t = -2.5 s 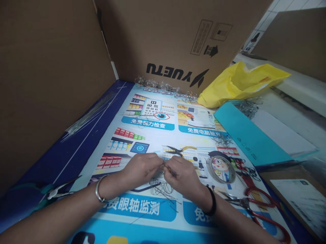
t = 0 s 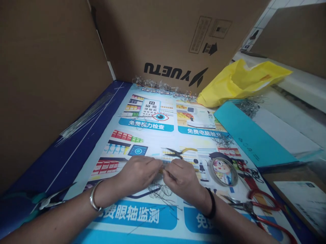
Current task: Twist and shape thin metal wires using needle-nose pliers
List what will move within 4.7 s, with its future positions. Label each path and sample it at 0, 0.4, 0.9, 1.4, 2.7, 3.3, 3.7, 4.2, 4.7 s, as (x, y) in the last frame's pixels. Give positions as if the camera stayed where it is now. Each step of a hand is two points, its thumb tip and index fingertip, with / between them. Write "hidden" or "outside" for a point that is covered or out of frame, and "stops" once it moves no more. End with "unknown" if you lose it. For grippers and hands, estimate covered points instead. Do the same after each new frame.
left hand: (159, 168)/(158, 170) (158, 167)/(156, 172) (156, 168)/(157, 171) (157, 168)/(158, 169) (157, 168)/(156, 173) (158, 163)/(152, 173) (158, 164)/(158, 170) (159, 167)/(159, 172) (161, 170)/(162, 172)
right hand: (168, 169)/(170, 179) (167, 168)/(170, 179) (168, 168)/(170, 179) (168, 168)/(170, 178) (166, 171)/(163, 169) (169, 170)/(167, 174) (167, 171)/(164, 173) (169, 172)/(167, 177) (168, 171)/(170, 178)

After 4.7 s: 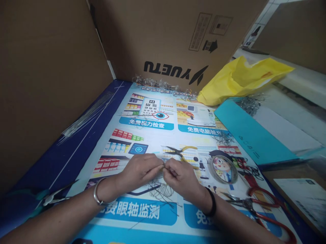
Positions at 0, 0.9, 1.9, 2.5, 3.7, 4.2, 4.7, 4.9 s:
yellow-handled needle-nose pliers: (181, 152) (181, 152) (181, 152) (181, 152) (180, 150) (184, 156) (184, 154) (174, 158)
thin silver wire figure: (161, 177) (160, 176) (160, 177) (159, 176) (155, 171) (154, 170) (153, 167) (153, 168)
left hand: (161, 167)/(162, 169) (159, 162)/(161, 166) (157, 165)/(160, 170) (155, 166)/(159, 168) (150, 160)/(157, 164) (150, 158)/(157, 161) stops
right hand: (168, 169)/(170, 175) (164, 166)/(166, 172) (165, 166)/(163, 168) (167, 168)/(164, 170) (185, 153)/(180, 150) (182, 154)/(180, 145) (175, 154)/(178, 150) (176, 158)/(170, 154)

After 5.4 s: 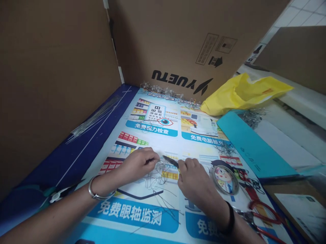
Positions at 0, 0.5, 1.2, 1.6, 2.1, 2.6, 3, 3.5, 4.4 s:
yellow-handled needle-nose pliers: (177, 165) (183, 166) (179, 171) (179, 172) (178, 172) (178, 173) (178, 170) (180, 171) (178, 175)
thin silver wire figure: (157, 172) (158, 175) (157, 181) (157, 182) (156, 182) (156, 182) (156, 179) (156, 180) (156, 184)
left hand: (154, 160)/(159, 164) (156, 165)/(163, 167) (157, 170)/(156, 178) (155, 172)/(157, 177) (155, 171)/(157, 177) (159, 171)/(154, 177) (158, 167)/(159, 173) (158, 168)/(158, 175) (158, 174)/(155, 180)
right hand: (184, 174)/(180, 166) (181, 170)/(181, 167) (180, 176)/(182, 171) (182, 174)/(182, 172) (183, 173)/(181, 172) (180, 174)/(182, 174) (180, 173)/(181, 172) (180, 173)/(183, 171) (181, 174)/(184, 176)

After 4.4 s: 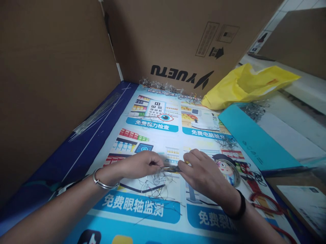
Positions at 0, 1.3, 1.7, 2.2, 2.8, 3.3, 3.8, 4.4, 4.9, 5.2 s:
yellow-handled needle-nose pliers: (179, 169) (179, 166) (179, 166) (179, 166) (179, 166) (179, 165) (179, 166) (179, 166) (187, 156) (182, 156)
thin silver wire figure: (157, 178) (157, 175) (158, 174) (159, 173) (160, 173) (159, 172) (159, 173) (159, 174) (158, 169) (164, 170)
left hand: (159, 169)/(156, 175) (156, 164)/(157, 171) (156, 163)/(158, 168) (157, 161)/(158, 166) (157, 160)/(159, 165) (156, 160)/(158, 165) (157, 160)/(159, 165) (156, 160)/(159, 166) (155, 157)/(158, 161) (160, 162)/(165, 167)
right hand: (181, 168)/(184, 170) (179, 168)/(181, 168) (180, 168)/(183, 169) (181, 168)/(184, 170) (180, 168)/(183, 169) (179, 167)/(182, 168) (179, 168)/(183, 170) (179, 167)/(182, 169) (183, 160)/(182, 163) (177, 165)/(175, 162)

